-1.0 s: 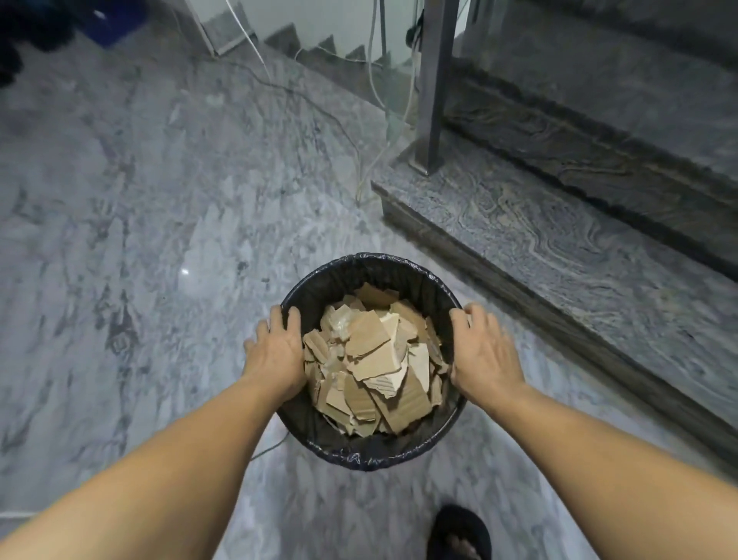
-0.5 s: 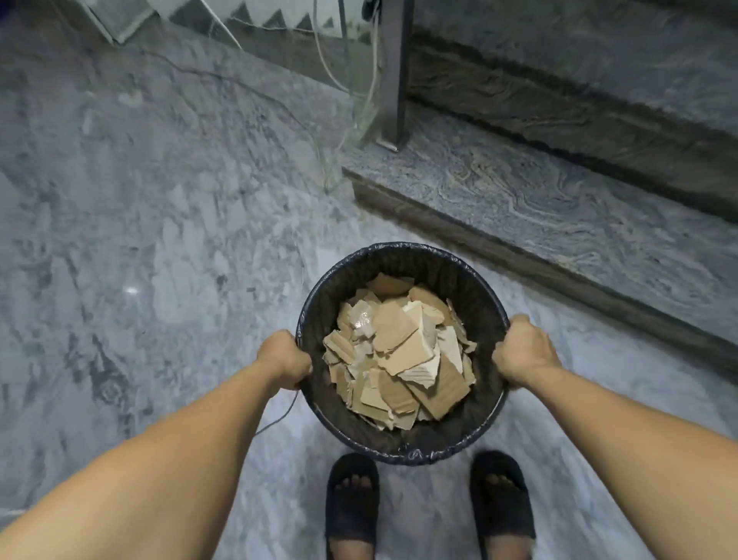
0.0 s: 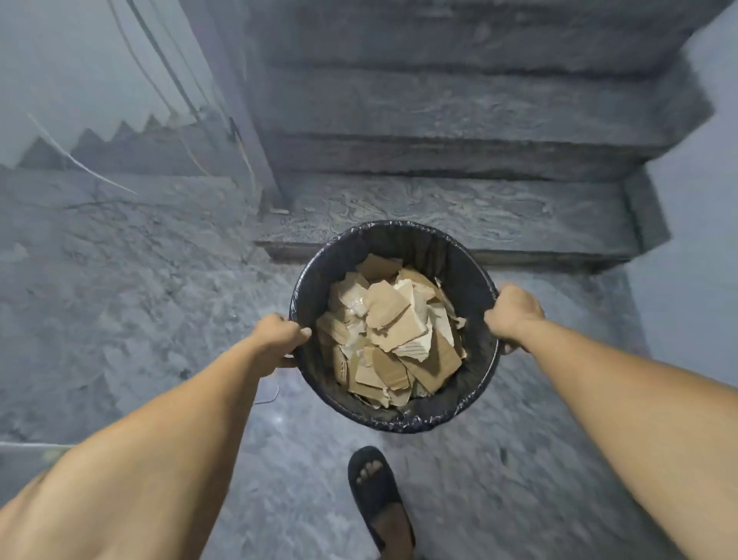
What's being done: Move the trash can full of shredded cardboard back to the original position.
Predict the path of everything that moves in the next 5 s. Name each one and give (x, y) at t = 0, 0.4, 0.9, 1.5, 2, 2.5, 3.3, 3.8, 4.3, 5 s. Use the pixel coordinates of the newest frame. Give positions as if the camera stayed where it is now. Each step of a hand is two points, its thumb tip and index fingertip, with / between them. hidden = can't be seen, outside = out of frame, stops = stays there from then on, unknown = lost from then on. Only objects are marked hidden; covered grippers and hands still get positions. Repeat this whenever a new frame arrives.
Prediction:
pink trash can with black liner and cardboard scraps: (394, 327) (486, 386) outside hidden hidden hidden hidden hidden outside outside
left hand: (307, 331)/(305, 334) (358, 338)/(355, 335) (530, 377)/(524, 362) unknown
right hand: (494, 316)/(491, 309) (658, 429)/(654, 426) outside unknown

